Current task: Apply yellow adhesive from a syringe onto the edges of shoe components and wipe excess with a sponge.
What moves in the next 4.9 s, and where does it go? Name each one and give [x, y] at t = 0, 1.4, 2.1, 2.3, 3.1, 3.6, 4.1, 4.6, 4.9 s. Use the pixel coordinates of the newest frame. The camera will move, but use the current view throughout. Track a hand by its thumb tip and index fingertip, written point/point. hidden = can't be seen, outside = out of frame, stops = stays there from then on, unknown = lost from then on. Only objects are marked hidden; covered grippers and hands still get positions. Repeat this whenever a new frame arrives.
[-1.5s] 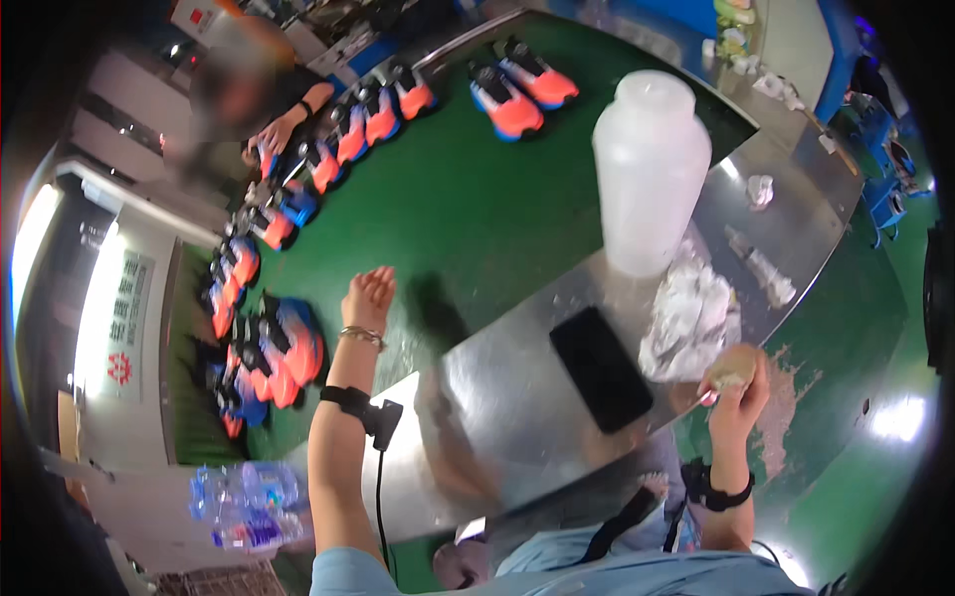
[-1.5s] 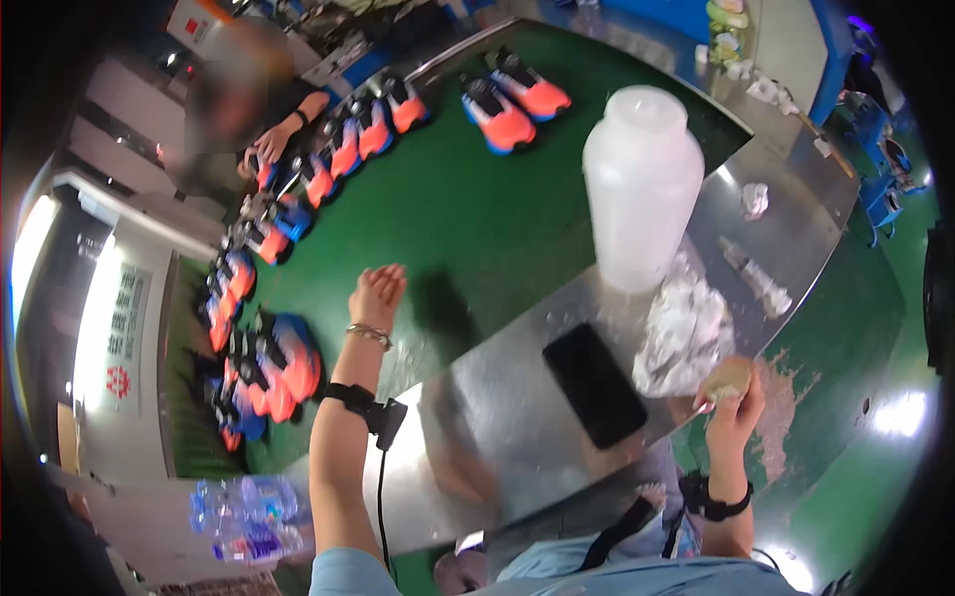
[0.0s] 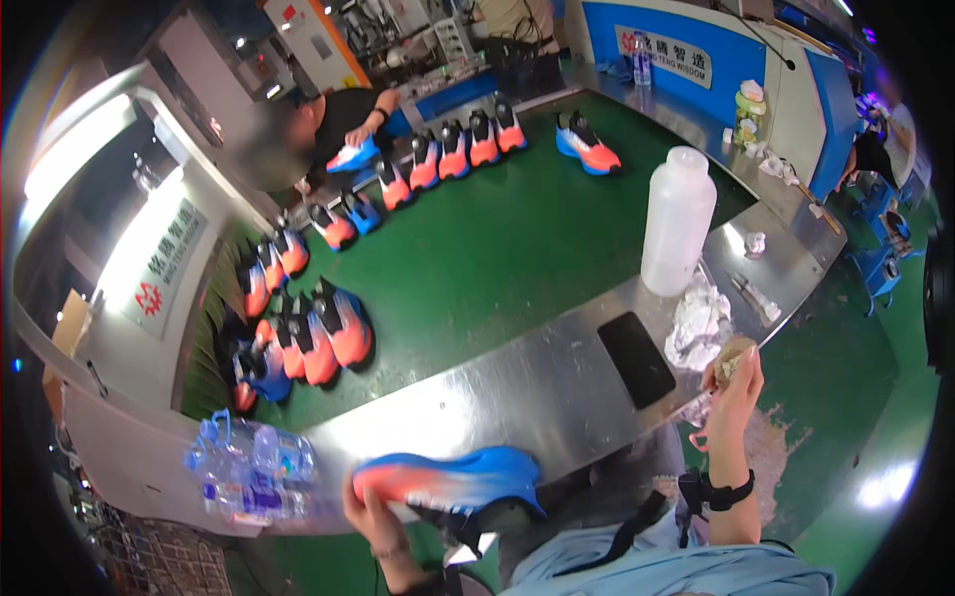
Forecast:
orange and blue sneaker: [451, 492] [500, 440] [482, 434] [476, 434] [469, 441] [506, 469] [511, 468] [531, 449] [534, 439]
syringe with padded plunger: [725, 370] [587, 445] [578, 464] [581, 465] [564, 448] [557, 464] [589, 490] [629, 473] [629, 468]
yellow needle tip: hidden [534, 426] [541, 451] [546, 452] [545, 430] [535, 448] [558, 473] [604, 448] [606, 441]
left hand: [363, 485]/[356, 471] [457, 419]/[432, 361] [400, 368]/[401, 338] [388, 356]/[394, 337] [373, 447]/[383, 449] [496, 542]/[499, 524] [529, 524]/[548, 490] [569, 454]/[583, 430] [578, 437]/[587, 418]
right hand: [749, 348]/[725, 355] [700, 457]/[605, 465] [637, 475]/[591, 482] [637, 480]/[594, 485] [570, 463]/[563, 469] [573, 472]/[563, 484] [616, 509]/[599, 509] [665, 513]/[638, 495] [659, 518]/[637, 489]

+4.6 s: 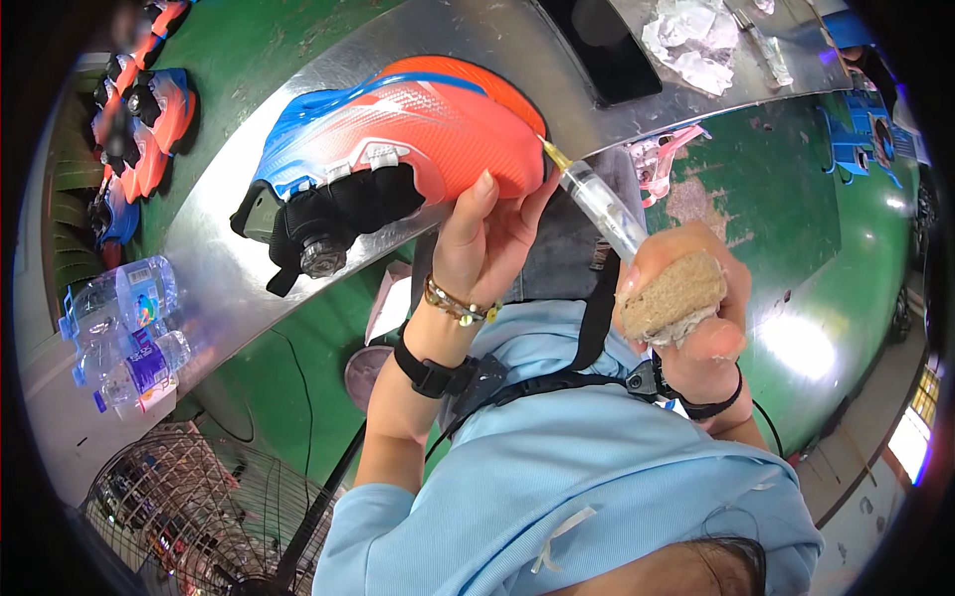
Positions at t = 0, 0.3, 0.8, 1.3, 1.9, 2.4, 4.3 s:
orange and blue sneaker: [391, 164] [394, 142] [378, 105] [377, 87] [189, 66] stops
syringe with padded plunger: [615, 221] [613, 209] [580, 237] [620, 203] [734, 101] [505, 172] hidden
yellow needle tip: [554, 152] [557, 138] [534, 147] [578, 117] [490, 122] [423, 132] hidden
left hand: [477, 177]/[501, 137] [492, 141]/[507, 108] [454, 103]/[489, 105] [461, 92]/[491, 89] [256, 161]/[260, 143] [416, 140]/[464, 107] [304, 222]/[302, 229]
right hand: [719, 349]/[624, 271] [702, 357]/[621, 258] [586, 415]/[580, 302] [635, 354]/[613, 261] [767, 88]/[739, 92] [621, 173]/[528, 195] unknown

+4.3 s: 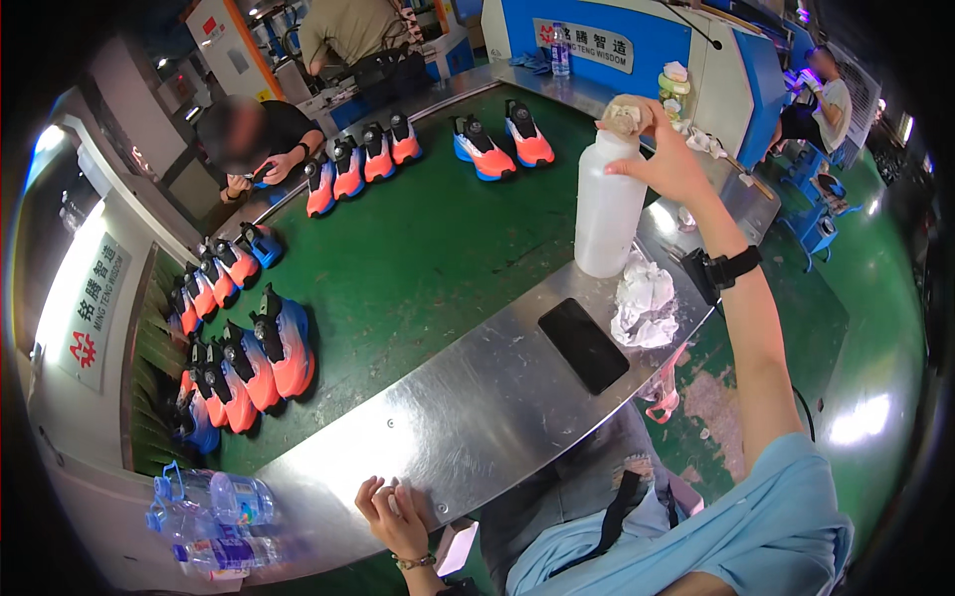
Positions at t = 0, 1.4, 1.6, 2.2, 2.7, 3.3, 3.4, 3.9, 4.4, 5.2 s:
syringe with padded plunger: [622, 121] [637, 131] [640, 131] [634, 132] [641, 133] [655, 127] [654, 127] [659, 128] [656, 127] [649, 125]
right hand: [611, 157]/[632, 101] [623, 161]/[641, 108] [622, 160]/[640, 108] [617, 157]/[631, 111] [618, 156]/[638, 111] [620, 153]/[655, 108] stops

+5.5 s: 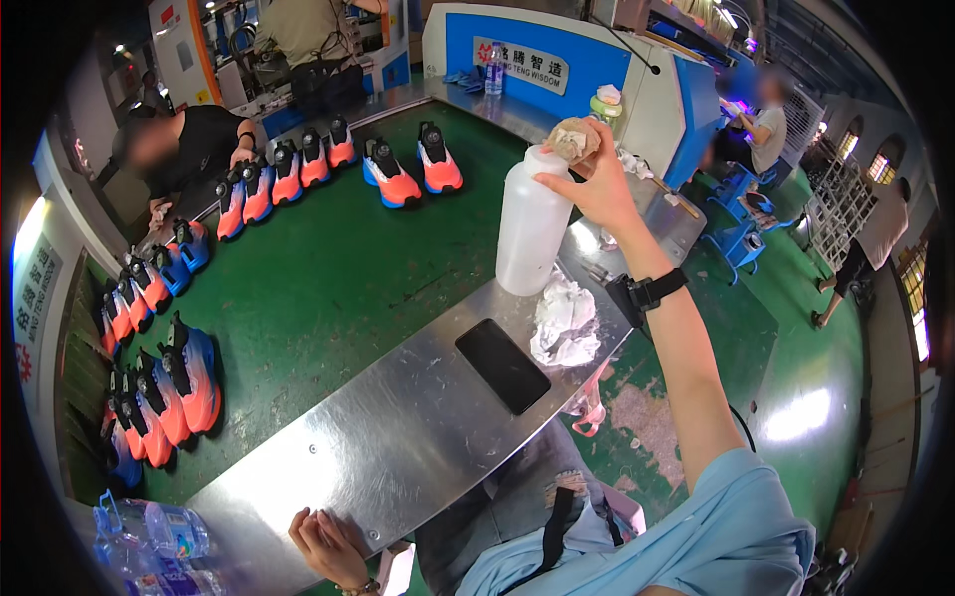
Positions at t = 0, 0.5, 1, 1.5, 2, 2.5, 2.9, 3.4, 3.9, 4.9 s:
syringe with padded plunger: [570, 143] [573, 145] [565, 150] [571, 155] [574, 155] [577, 155] [614, 131] [581, 145] [551, 144] [433, 293]
large white plastic bottle: [533, 222] [533, 221] [534, 222] [537, 220] [536, 220] [536, 219] [538, 217] [534, 220] [499, 227] [406, 416]
left hand: [320, 518]/[316, 518] [320, 517]/[315, 516] [322, 515]/[320, 517] [323, 514]/[321, 516] [322, 514]/[321, 515] [323, 512]/[321, 514] [323, 512]/[321, 514] [326, 509]/[322, 513] [338, 503]/[333, 507] [342, 501]/[337, 504]
right hand: [544, 179]/[576, 126] [542, 177]/[574, 126] [544, 176]/[569, 129] [546, 182]/[574, 134] [549, 179]/[574, 132] [547, 181]/[577, 133] [569, 159]/[615, 115] [541, 178]/[578, 127] [503, 171]/[549, 127] [456, 410]/[408, 242]

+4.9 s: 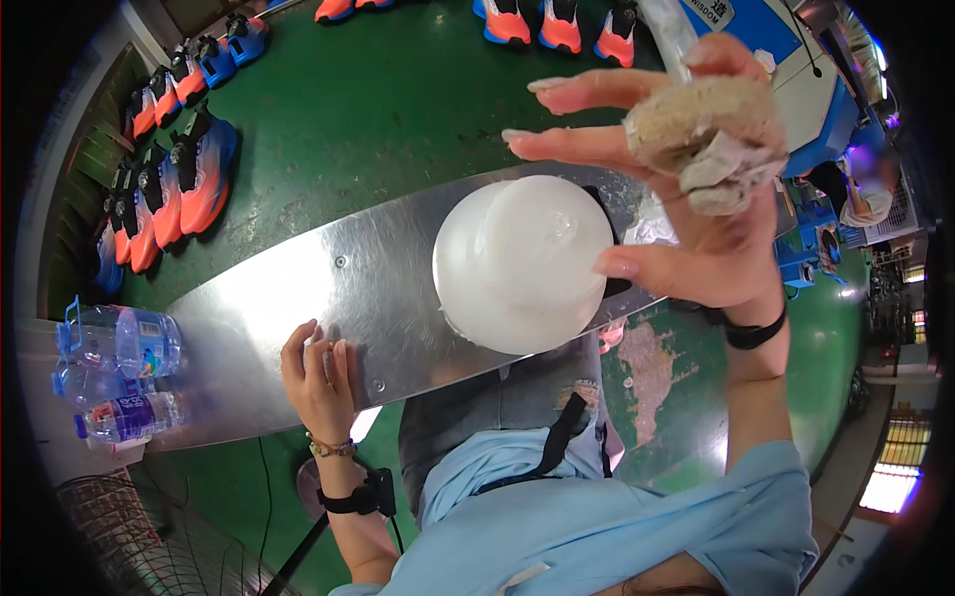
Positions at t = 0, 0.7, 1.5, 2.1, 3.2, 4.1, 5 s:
syringe with padded plunger: [689, 92] [650, 108] [644, 105] [637, 119] [615, 135] [709, 151] [750, 147]
large white plastic bottle: [524, 264] [521, 267] [528, 268] [541, 263] [542, 263] [565, 252] [579, 237]
left hand: [334, 345]/[328, 348] [338, 343]/[331, 346] [337, 341]/[332, 343] [339, 342]/[335, 342] [342, 340]/[336, 338] [349, 337]/[341, 337] [354, 335]/[346, 335]
right hand: [620, 284]/[661, 14] [609, 235]/outside [612, 240]/[604, 9] [605, 235]/[596, 37] [599, 239]/[587, 69] [654, 225]/[666, 93] [667, 206]/[730, 139]

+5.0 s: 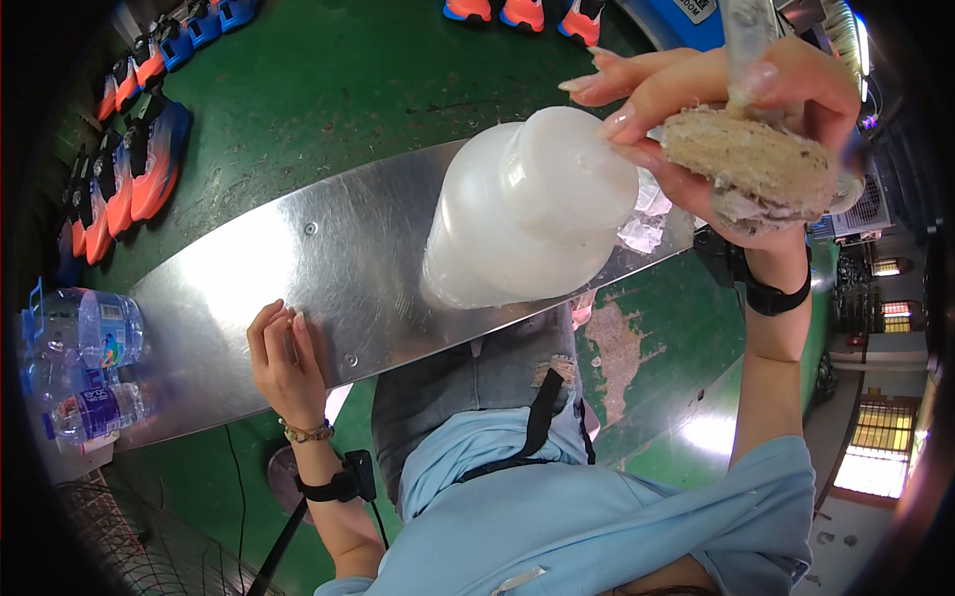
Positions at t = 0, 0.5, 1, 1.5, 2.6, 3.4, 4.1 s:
syringe with padded plunger: [754, 89] [787, 89] [728, 64] [838, 137] [682, 220] [801, 189] [706, 118]
left hand: [298, 318]/[290, 318] [300, 317]/[293, 317] [302, 315]/[295, 316] [300, 316]/[294, 312] [300, 311]/[292, 315] [303, 311]/[298, 314] [316, 310]/[309, 313]
right hand: [641, 164]/[729, 70] [669, 131]/[781, 64] [643, 129]/[730, 39] [818, 121]/[840, 121] [663, 223]/[685, 212] [837, 230]/[788, 161] [880, 183]/[694, 113]

